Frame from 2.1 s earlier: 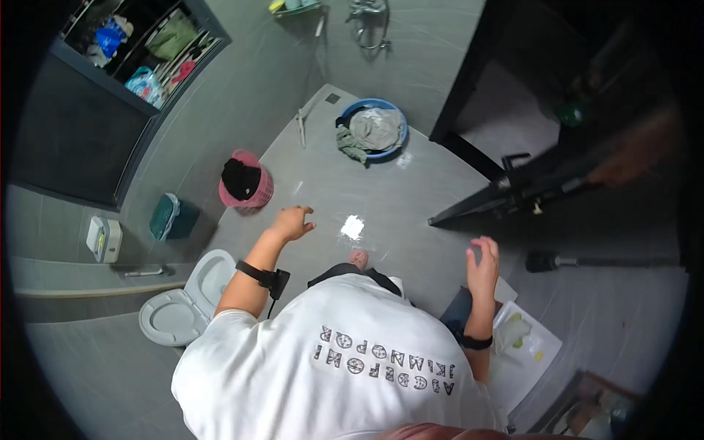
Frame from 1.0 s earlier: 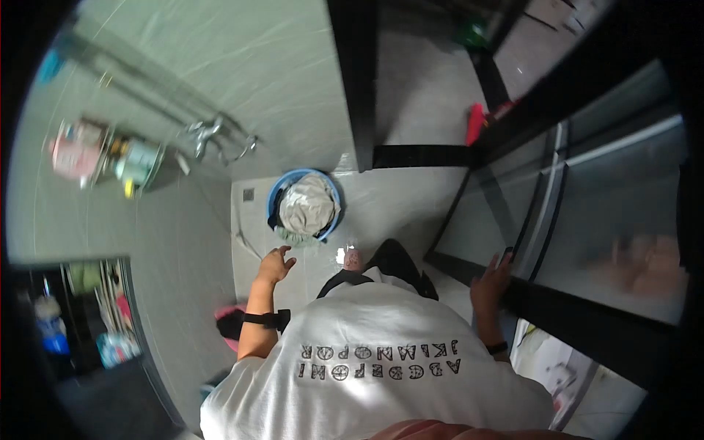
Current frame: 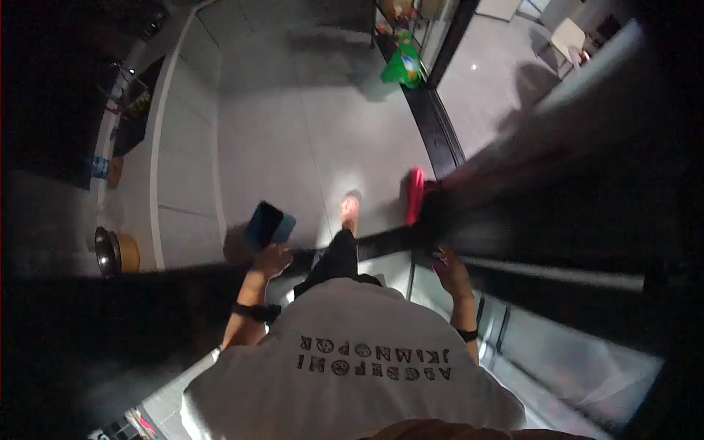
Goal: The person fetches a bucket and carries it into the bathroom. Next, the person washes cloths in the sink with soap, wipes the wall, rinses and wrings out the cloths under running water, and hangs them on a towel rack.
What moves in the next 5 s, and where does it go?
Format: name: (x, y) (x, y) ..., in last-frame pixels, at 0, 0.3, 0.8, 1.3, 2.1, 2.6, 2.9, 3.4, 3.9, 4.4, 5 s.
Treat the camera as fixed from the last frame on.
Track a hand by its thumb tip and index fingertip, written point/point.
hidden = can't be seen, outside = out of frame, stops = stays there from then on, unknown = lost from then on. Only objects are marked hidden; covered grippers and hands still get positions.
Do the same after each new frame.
dark red metal door: hidden hidden hidden (655, 315) (655, 315) (655, 315) (655, 315) (655, 315) (655, 315) (655, 315) (611, 413)
left hand: (292, 261)/(287, 248) (292, 159)/(288, 155) (385, 53)/(381, 52) (459, 34)/(456, 35) (568, 90)/(566, 91) (602, 134)/(600, 135) (625, 176)/(623, 177) (634, 241)/(632, 242) (644, 297)/(643, 298) (629, 376)/(629, 380) (599, 416)/(597, 418)
right hand: (434, 263)/(442, 247) (438, 160)/(442, 149) (476, 82)/(479, 81) (529, 85)/(533, 88) (571, 134)/(565, 136) (596, 211)/(593, 213) (586, 217)/(584, 220) (591, 278)/(588, 279) (592, 326)/(590, 326) (593, 338)/(591, 338) (586, 390)/(586, 389)

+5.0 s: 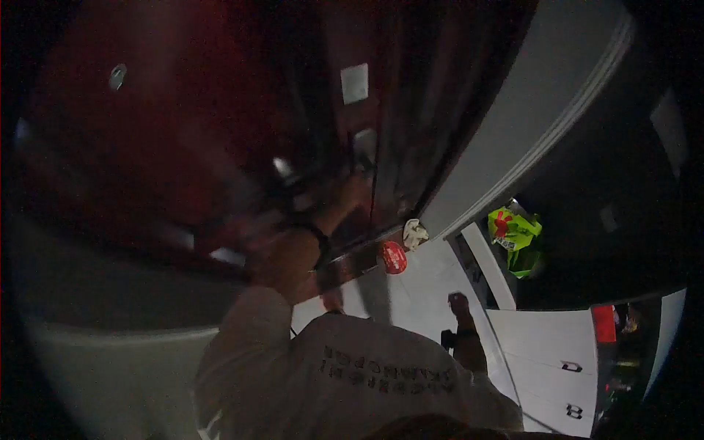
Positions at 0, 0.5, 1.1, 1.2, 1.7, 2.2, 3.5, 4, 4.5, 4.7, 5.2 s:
pale green plastic bucket: hidden hidden hidden hidden (236, 91) (237, 120) (288, 142) (369, 273) (407, 334) (427, 371) outside
dark red metal door: (242, 143) (211, 119) (167, 115) (162, 122) (181, 129) (201, 130) (201, 130) (131, 216) hidden hidden hidden
left hand: (368, 182)/(365, 171) (325, 130)/(319, 122) (245, 92)/(240, 92) (237, 95)/(231, 96) (218, 113)/(213, 118) (204, 128)/(196, 132) (330, 178)/(330, 183) (386, 268)/(381, 270) (406, 314)/(405, 312) (424, 337)/(420, 337) (463, 391)/(460, 390)
right hand: (446, 295)/(447, 297) (353, 219)/(359, 217) (314, 135)/(316, 134) (314, 125)/(316, 124) (289, 109)/(289, 109) (265, 132)/(270, 129) (199, 117)/(188, 116) (196, 130)/(193, 131) (241, 312)/(241, 314) (271, 350)/(271, 347) (285, 383)/(283, 376)

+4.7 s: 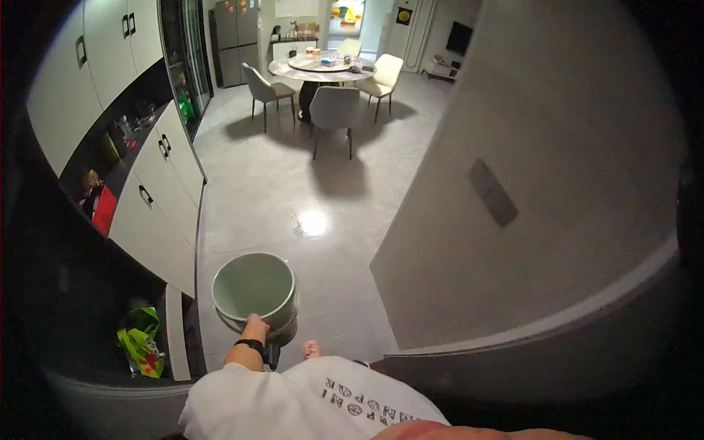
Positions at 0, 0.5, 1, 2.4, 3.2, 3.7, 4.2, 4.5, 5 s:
pale green plastic bucket: (254, 293) (245, 184) (221, 127) (208, 55) (228, 45) (251, 37) (275, 24) (289, 24) (314, 23)
left hand: (254, 316)/(258, 316) (234, 243)/(237, 244) (214, 199)/(213, 203) (201, 89)/(201, 92) (187, 67)/(186, 67) (224, 49)/(225, 49) (266, 33)/(267, 37) (280, 37)/(281, 39) (305, 33)/(306, 35)
right hand: (408, 338)/(408, 338) (400, 294)/(401, 301) (334, 144)/(334, 146) (223, 71)/(224, 76) (236, 57)/(236, 60) (254, 46)/(254, 48) (278, 36)/(278, 38) (292, 33)/(292, 35) (326, 33)/(329, 35)

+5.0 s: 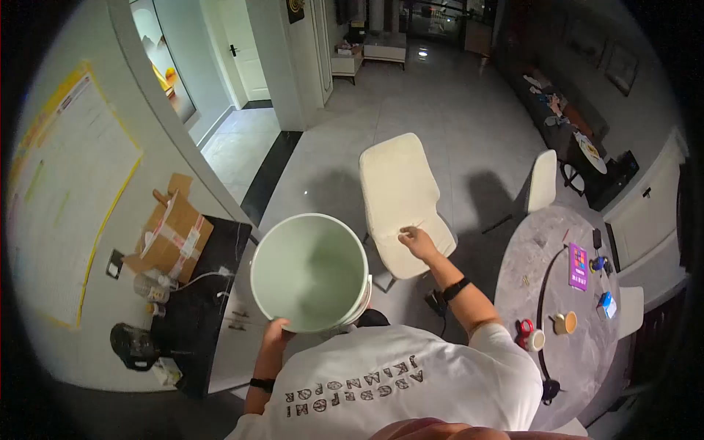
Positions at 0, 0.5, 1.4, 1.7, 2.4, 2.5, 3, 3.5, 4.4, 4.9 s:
pale green plastic bucket: (310, 273) (267, 177) (232, 113) (208, 106) (199, 94) (201, 91) (215, 76) (236, 75) (278, 94) (292, 155)
cream dining chair: (405, 203) (403, 184) hidden hidden hidden hidden hidden (438, 236) stops
left hand: (285, 321)/(289, 313) (257, 211)/(255, 212) (227, 126)/(227, 130) (206, 117)/(207, 119) (192, 101)/(191, 104) (193, 98)/(193, 101) (202, 81)/(203, 83) (224, 74)/(227, 75) (277, 89)/(280, 94) (301, 135)/(303, 141)
right hand: (396, 237)/(398, 231) (357, 148)/(361, 142) (347, 131)/(351, 134) (264, 73)/(264, 69) (246, 35)/(249, 29) (250, 32)/(253, 27) (261, 32)/(266, 28) (237, 78)/(243, 81) (252, 95)/(256, 108) (260, 156)/(264, 164)

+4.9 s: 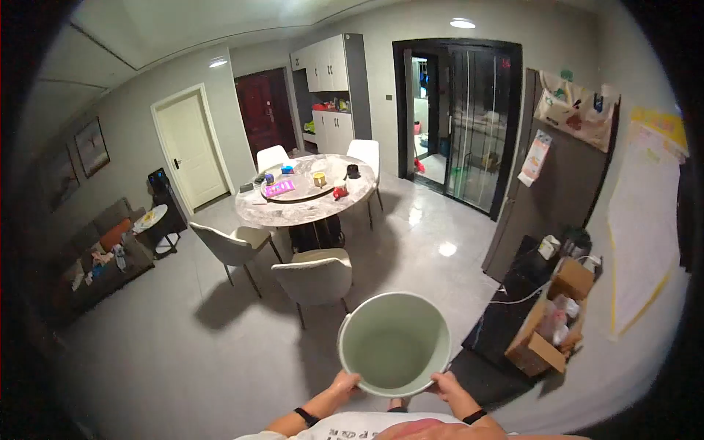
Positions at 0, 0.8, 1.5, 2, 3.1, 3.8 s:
pale green plastic bucket: (394, 343) (427, 221) (438, 168) (427, 144) (446, 131) (426, 124)
left hand: (361, 377)/(363, 371) (390, 196)/(391, 200) (395, 152)/(393, 152) (397, 136)/(395, 136) (420, 119)/(420, 120) (421, 118)/(420, 118)
right hand: (430, 377)/(428, 370) (447, 213)/(448, 216) (450, 158)/(453, 159) (436, 136)/(438, 138) (447, 124)/(448, 126) (432, 120)/(432, 121)

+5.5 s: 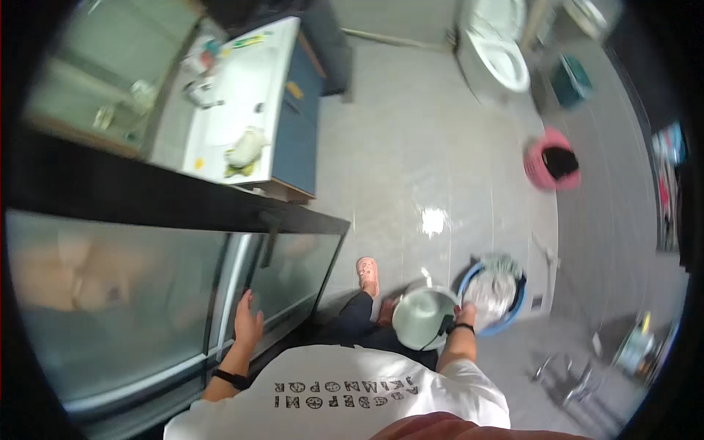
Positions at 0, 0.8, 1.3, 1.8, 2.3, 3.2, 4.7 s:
pale green plastic bucket: (425, 317) hidden hidden (352, 235) (352, 235) (352, 235) hidden
black-framed frosted glass door: (209, 291) (186, 290) (186, 290) (186, 290) (186, 290) (186, 290) hidden
pale green striped cloth: (248, 146) (248, 146) (248, 146) (248, 146) (248, 146) (248, 146) (249, 99)
olive green cloth: (239, 169) (239, 169) (239, 169) (239, 169) (239, 169) (239, 169) (243, 94)
left hand: (257, 313)/(252, 295) (282, 250)/(279, 248) (239, 158)/(234, 158) (228, 149)/(223, 150) (271, 111)/(265, 116) (278, 110)/(271, 115) (234, 108)/(232, 110)
right hand: (469, 300)/(466, 300) (283, 29)/(281, 32) (187, 75)/(191, 76) (183, 78)/(184, 82) (224, 107)/(226, 112) (259, 101)/(255, 108) (256, 49)/(254, 52)

